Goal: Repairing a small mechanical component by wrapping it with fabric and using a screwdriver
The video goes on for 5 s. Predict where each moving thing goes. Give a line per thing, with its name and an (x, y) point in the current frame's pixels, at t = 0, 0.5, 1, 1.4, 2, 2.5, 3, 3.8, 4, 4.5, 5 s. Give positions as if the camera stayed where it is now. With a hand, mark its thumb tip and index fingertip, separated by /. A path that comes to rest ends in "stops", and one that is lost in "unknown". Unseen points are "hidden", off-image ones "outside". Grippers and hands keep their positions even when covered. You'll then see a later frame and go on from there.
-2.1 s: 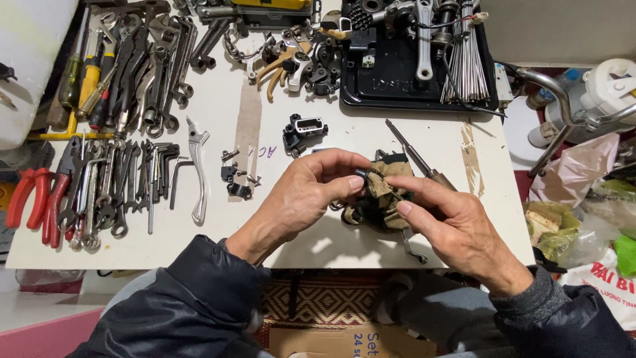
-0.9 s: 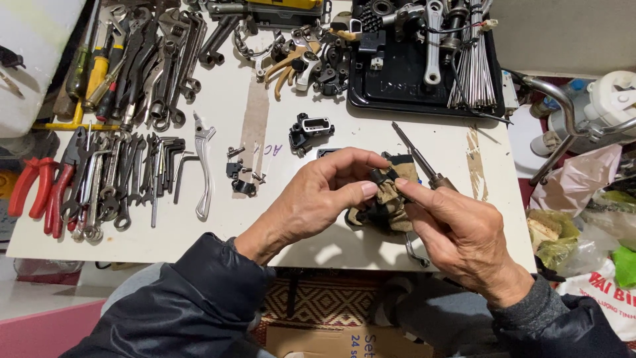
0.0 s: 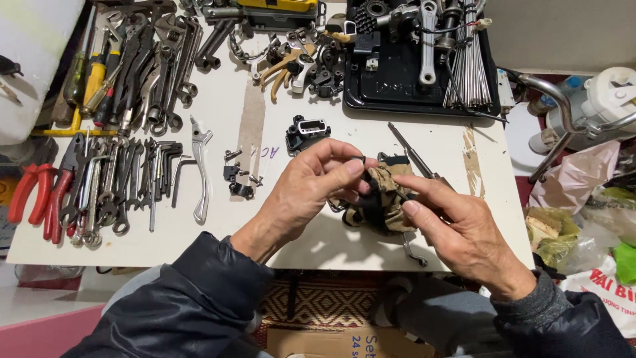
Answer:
small black rubber boot: (362, 167) (368, 170) (375, 184) (367, 169) (371, 174) (370, 174) (374, 180) (370, 176) (371, 178) (375, 182) (380, 184)
small orange-handled screwdriver: (419, 202) (410, 197) (411, 199) (417, 208) (411, 201) (406, 206) (408, 201) (425, 210) (424, 209) (421, 206) (427, 213)
left hand: (360, 163)/(362, 155) (370, 177)/(371, 169) (377, 192)/(377, 180) (369, 175)/(369, 171) (372, 179)/(374, 173) (371, 178)/(379, 169) (374, 185)/(377, 178) (370, 185)/(381, 168) (372, 187)/(380, 172) (374, 189)/(384, 175) (377, 185)/(383, 184)

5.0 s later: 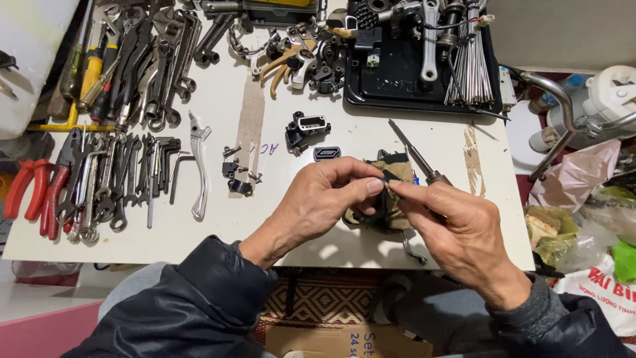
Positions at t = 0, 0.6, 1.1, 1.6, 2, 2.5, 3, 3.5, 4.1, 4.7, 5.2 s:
tan and black cloth: (386, 204) (386, 205) (388, 193) (391, 192) (390, 189) (391, 190) (389, 198) (388, 208) stops
small black rubber boot: (382, 183) (380, 185) (379, 184) (381, 193) (381, 192) (377, 196) (381, 193) (383, 189) (384, 183) stops
left hand: (378, 184)/(384, 182) (377, 188)/(387, 178) (378, 184)/(380, 190) (377, 195)/(386, 189) (378, 194)/(383, 190) (374, 202)/(384, 190) (380, 190)/(384, 194) (377, 199)/(388, 178) (380, 192)/(386, 175) (382, 194)/(388, 182) (382, 201)/(392, 176)
right hand: (405, 208)/(395, 184) (404, 212)/(391, 190) (403, 215)/(388, 190) (402, 219)/(389, 196) (407, 218)/(389, 193) (400, 218)/(387, 197) (400, 216)/(389, 192) (404, 212)/(395, 188) (407, 211)/(398, 186) (408, 212)/(400, 191) (409, 207)/(401, 184)

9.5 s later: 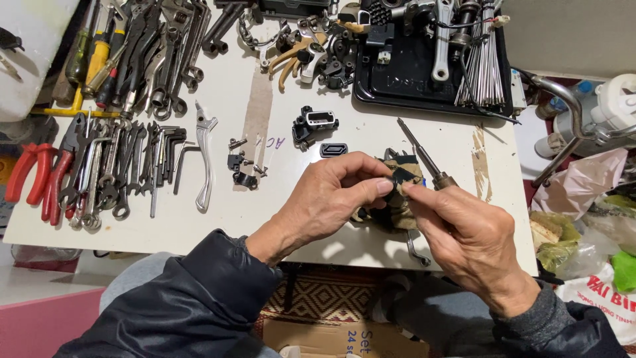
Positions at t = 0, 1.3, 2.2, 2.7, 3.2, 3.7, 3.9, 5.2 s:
tan and black cloth: (397, 205) (394, 199) (397, 199) (397, 196) (395, 199) (396, 202) (396, 202) (394, 192)
small black rubber boot: (394, 182) (391, 186) (392, 189) (386, 193) (385, 184) (388, 186) (389, 183) (382, 185)
left hand: (387, 185)/(392, 182) (385, 188)/(394, 180) (387, 193)/(397, 181) (383, 198)/(392, 178) (382, 192)/(392, 173) (387, 193)/(393, 177) (386, 190)/(393, 175) (381, 180)/(387, 187)
right hand: (414, 208)/(406, 187) (414, 209)/(404, 188) (413, 212)/(406, 190) (405, 216)/(395, 196) (410, 210)/(401, 190) (410, 208)/(403, 186) (412, 211)/(405, 186) (408, 214)/(395, 195)

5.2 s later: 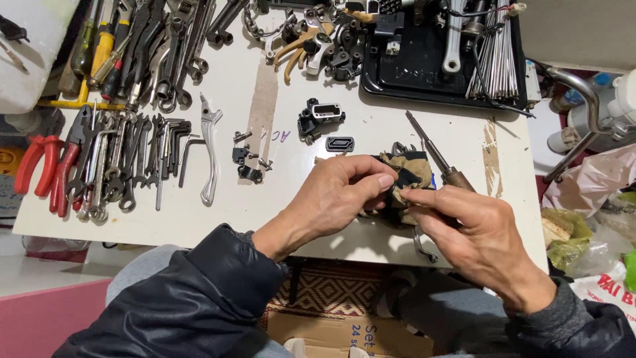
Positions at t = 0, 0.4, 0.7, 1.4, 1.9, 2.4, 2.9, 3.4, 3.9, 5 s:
tan and black cloth: (403, 191) (403, 195) (404, 196) (403, 197) (404, 197) (406, 197) (393, 189) (391, 186) (400, 185) (422, 174)
small black rubber boot: (391, 183) (386, 171) (387, 174) (393, 186) (393, 187) (395, 186) (345, 144) hidden hidden hidden
small orange-handled screwdriver: hidden (455, 201) (455, 207) (445, 213) (453, 209) (461, 204) (470, 200) (491, 197) (500, 180) (520, 187)
left hand: (390, 178)/(397, 185) (376, 162)/(391, 162) (381, 160)/(394, 170) (391, 173)/(396, 184) (394, 173)/(399, 184) (397, 172)/(400, 187) (343, 149)/(350, 128) (301, 160)/(300, 161) (308, 139)/(303, 141) (372, 183)/(377, 178)
right hand: (418, 213)/(404, 193) (434, 201)/(423, 181) (428, 207)/(413, 186) (422, 210)/(409, 188) (419, 204)/(413, 185) (423, 197)/(421, 189) (436, 191)/(436, 179) (453, 180)/(454, 166) (472, 174)/(475, 157) (517, 149)/(531, 137)

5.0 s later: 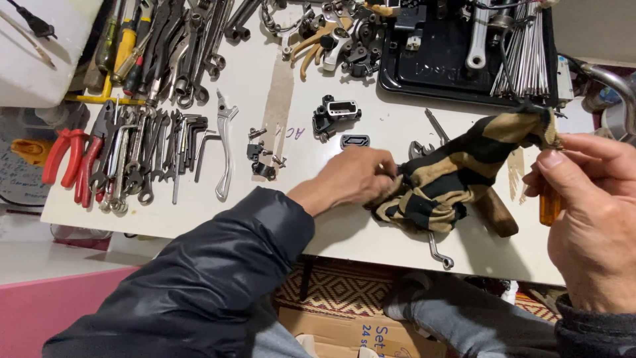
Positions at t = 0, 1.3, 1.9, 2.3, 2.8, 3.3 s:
tan and black cloth: (442, 177) (421, 192) (415, 187) (427, 210) (425, 192) (416, 183)
small orange-handled screwdriver: (550, 194) (479, 216) (457, 200) (462, 213) (468, 230) hidden
left hand: (388, 184)/(393, 179) (425, 170)/(426, 155) (410, 146)/(427, 142) (430, 190)/(453, 168) (433, 174)/(427, 164) (425, 169)/(437, 160)
right hand: (549, 153)/(564, 140) (460, 185)/(456, 164) (453, 193)/(445, 159) (445, 196)/(424, 172) (445, 188)/(434, 166) (423, 189)/(429, 164)

